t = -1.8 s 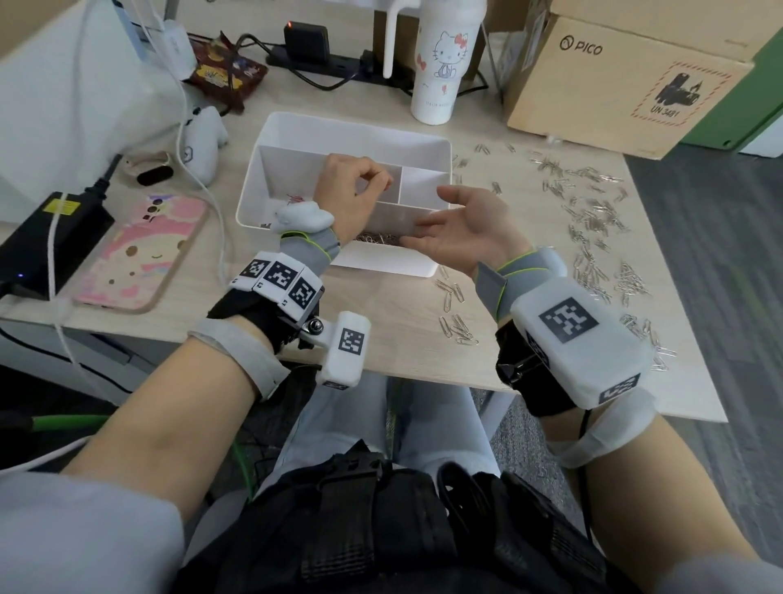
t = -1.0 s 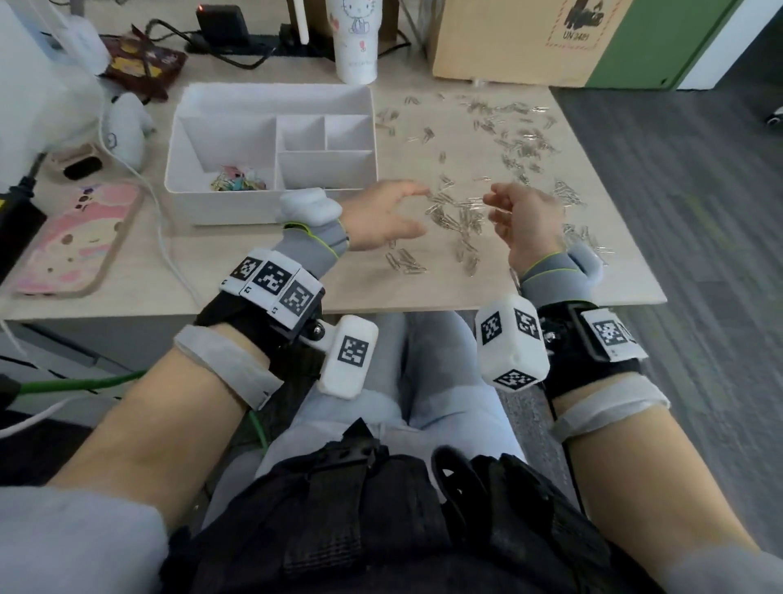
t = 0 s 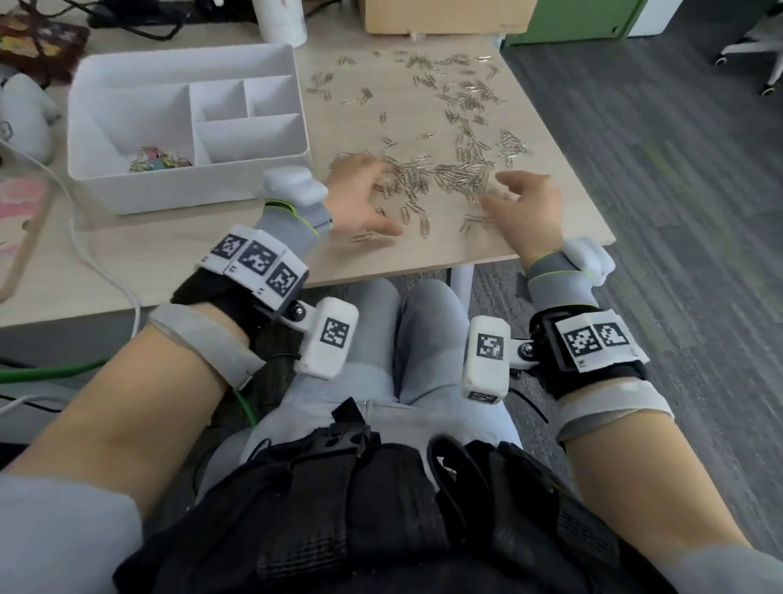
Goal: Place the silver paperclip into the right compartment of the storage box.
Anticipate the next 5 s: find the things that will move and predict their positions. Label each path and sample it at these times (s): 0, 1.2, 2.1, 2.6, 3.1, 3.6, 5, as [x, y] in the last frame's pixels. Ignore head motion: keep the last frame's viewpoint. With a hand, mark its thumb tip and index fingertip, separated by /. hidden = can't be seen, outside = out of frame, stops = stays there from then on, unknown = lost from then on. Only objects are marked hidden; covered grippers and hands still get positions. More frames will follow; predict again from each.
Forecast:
bunch of silver paperclips: [431, 180] [436, 180] [454, 142] [485, 127] [498, 100] [509, 108] [516, 175]
left hand: [406, 231]/[386, 163] [453, 222]/[419, 160] [464, 152]/[454, 139] [494, 99]/[503, 90] [464, 75]/[449, 66] [461, 103]/[464, 95] [476, 203]/[465, 170]
right hand: [485, 194]/[495, 175] [469, 188]/[454, 168] [491, 152]/[479, 147] [485, 112]/[470, 99] [494, 92]/[483, 78] [507, 97]/[495, 84] [511, 156]/[504, 147]

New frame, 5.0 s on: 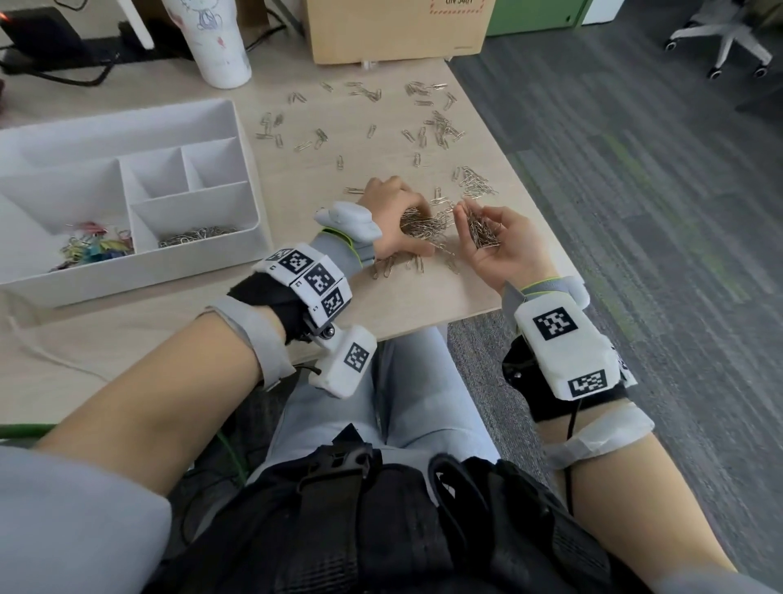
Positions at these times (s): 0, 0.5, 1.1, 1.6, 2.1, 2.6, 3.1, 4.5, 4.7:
bunch of silver paperclips: [481, 229] [478, 221] [444, 202] [451, 201] [462, 214] [472, 217] [455, 213] [493, 215] [486, 217]
left hand: [443, 259]/[430, 218] [416, 210]/[409, 197] [457, 190]/[458, 177] [397, 168]/[411, 152] [408, 265]/[413, 215] [409, 220]/[406, 211] [435, 193]/[438, 180] [448, 228]/[451, 220] [450, 242]/[442, 230]
right hand: [474, 208]/[467, 201] [470, 202]/[464, 192] [443, 178]/[426, 168] [447, 182]/[430, 174] [462, 199]/[445, 188] [472, 204]/[457, 192] [450, 198]/[435, 187] [495, 203]/[478, 190] [487, 203]/[470, 191]

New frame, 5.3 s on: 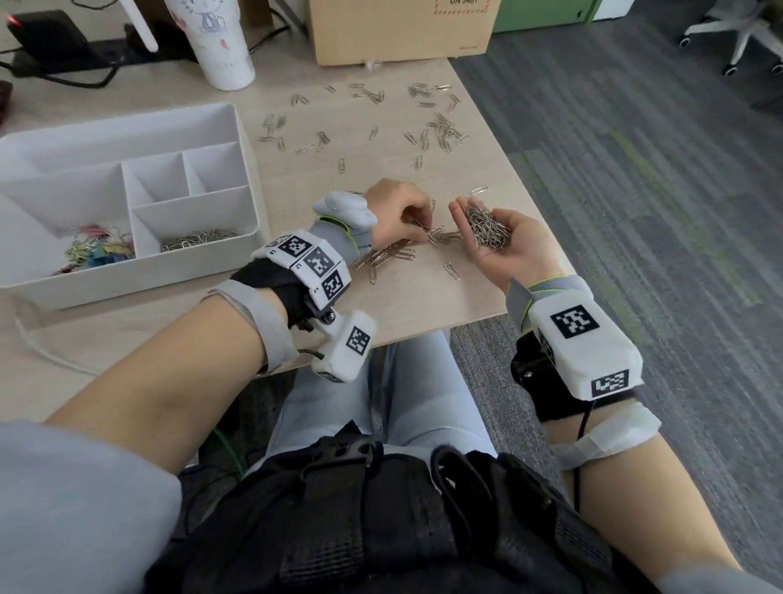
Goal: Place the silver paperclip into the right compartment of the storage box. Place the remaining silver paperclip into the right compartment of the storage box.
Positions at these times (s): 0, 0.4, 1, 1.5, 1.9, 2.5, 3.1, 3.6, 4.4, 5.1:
bunch of silver paperclips: [487, 228] [443, 216] [370, 196] [269, 210] [222, 221] [191, 238] stops
bunch of silver paperclips: hidden hidden hidden hidden hidden hidden [381, 238] [381, 238] [401, 229] [411, 225]
left hand: [425, 240]/[426, 229] [411, 204]/[413, 179] [366, 178]/[373, 158] [206, 153]/[206, 146] [153, 174]/[162, 164] [166, 181]/[175, 174] [264, 183]/[271, 175] [372, 275]/[331, 220] [391, 231]/[378, 204] [403, 213]/[394, 215]
right hand: [485, 213]/[470, 201] [445, 206]/[425, 195] [352, 174]/[340, 165] [261, 194]/[220, 190] [213, 198]/[200, 205] [233, 174]/[221, 211] [383, 202]/[366, 201] [442, 264]/[455, 235] [453, 216]/[449, 200] [463, 193]/[454, 178]

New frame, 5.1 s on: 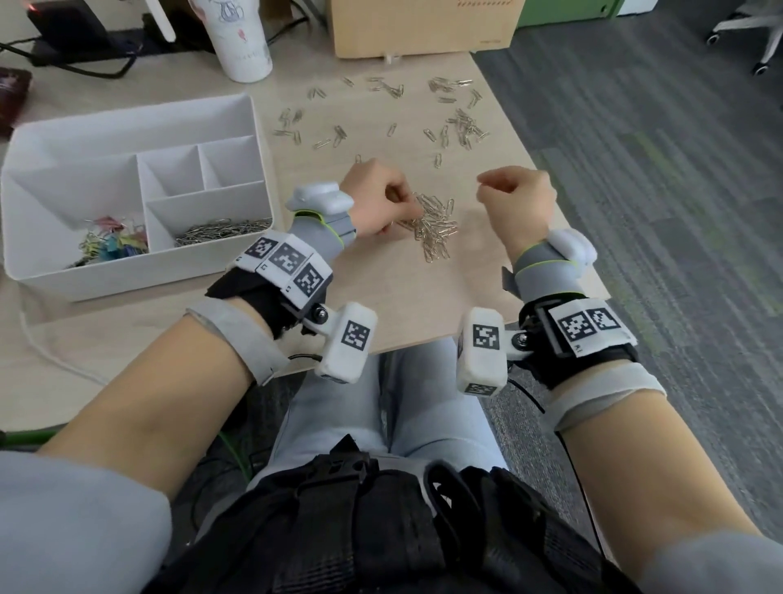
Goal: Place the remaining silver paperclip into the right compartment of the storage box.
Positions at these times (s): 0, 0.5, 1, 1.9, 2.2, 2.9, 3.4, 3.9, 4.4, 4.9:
bunch of silver paperclips: [428, 223] [419, 213] stops
left hand: [421, 211]/[411, 212] [365, 143]/[331, 120] [358, 119]/[315, 109] [366, 94]/[349, 78] [384, 96]/[380, 97] [390, 104]/[391, 92] [399, 162]/[405, 152] [358, 155]/[349, 131] [406, 178]/[385, 157] [416, 233]/[385, 174]
right hand: [484, 191]/[475, 175] [416, 172]/[432, 162] [427, 130]/[432, 140] [418, 102]/[438, 83] [414, 102]/[410, 105] [406, 120]/[394, 94] [426, 186]/[403, 165] [468, 164]/[460, 151] [431, 208]/[428, 176] [440, 221]/[460, 183]

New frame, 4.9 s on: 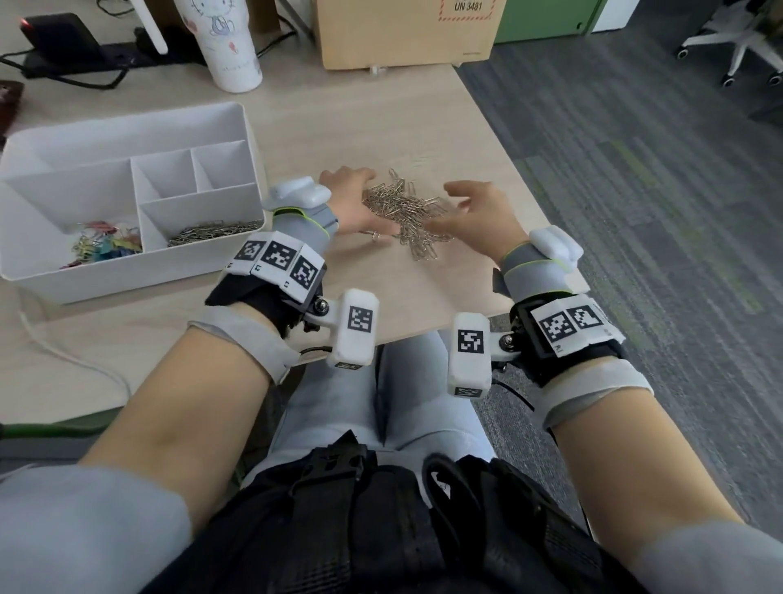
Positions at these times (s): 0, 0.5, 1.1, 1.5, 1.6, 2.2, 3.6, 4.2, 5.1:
bunch of silver paperclips: [404, 211] [410, 206] [406, 202] [428, 156] [438, 160] [474, 199] [459, 190] [496, 197] [476, 211]
left hand: [403, 234]/[372, 178] [422, 237]/[405, 193] [406, 198]/[399, 188] [454, 181]/[450, 167] [459, 186]/[459, 172] [434, 239]/[426, 183] [461, 173]/[469, 161] [449, 207]/[445, 200] [418, 260]/[420, 211]
right hand: [426, 222]/[445, 185] [422, 226]/[428, 209] [455, 195]/[447, 200] [439, 177]/[417, 171] [442, 180]/[422, 165] [467, 188]/[445, 184] [454, 179]/[443, 168] [486, 185]/[475, 176] [479, 184]/[453, 185]

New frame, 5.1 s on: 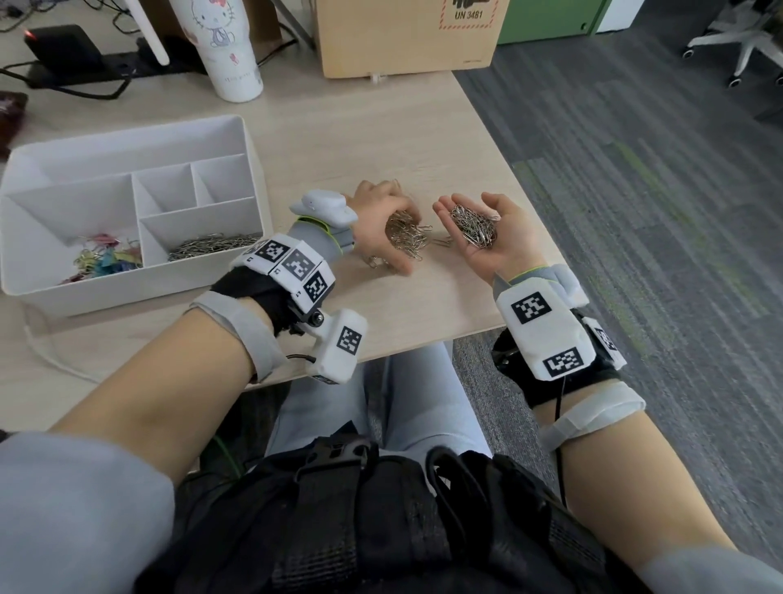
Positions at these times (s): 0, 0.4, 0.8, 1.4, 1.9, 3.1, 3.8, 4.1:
bunch of silver paperclips: [473, 227] [455, 220] [435, 211] [392, 200] [341, 204] [177, 251] stops
left hand: [416, 272]/[419, 222] [405, 237]/[403, 222] [400, 201]/[401, 189] [398, 187]/[405, 172] [270, 147]/[292, 142] [154, 196]/[184, 185] [315, 186]/[333, 173] [379, 196]/[390, 178]
right hand: [478, 196]/[451, 197] [464, 194]/[433, 194] [445, 193]/[413, 185] [393, 176]/[375, 163] [349, 183]/[317, 177] [230, 178]/[226, 214] [390, 191]/[380, 193] [428, 224]/[440, 202]

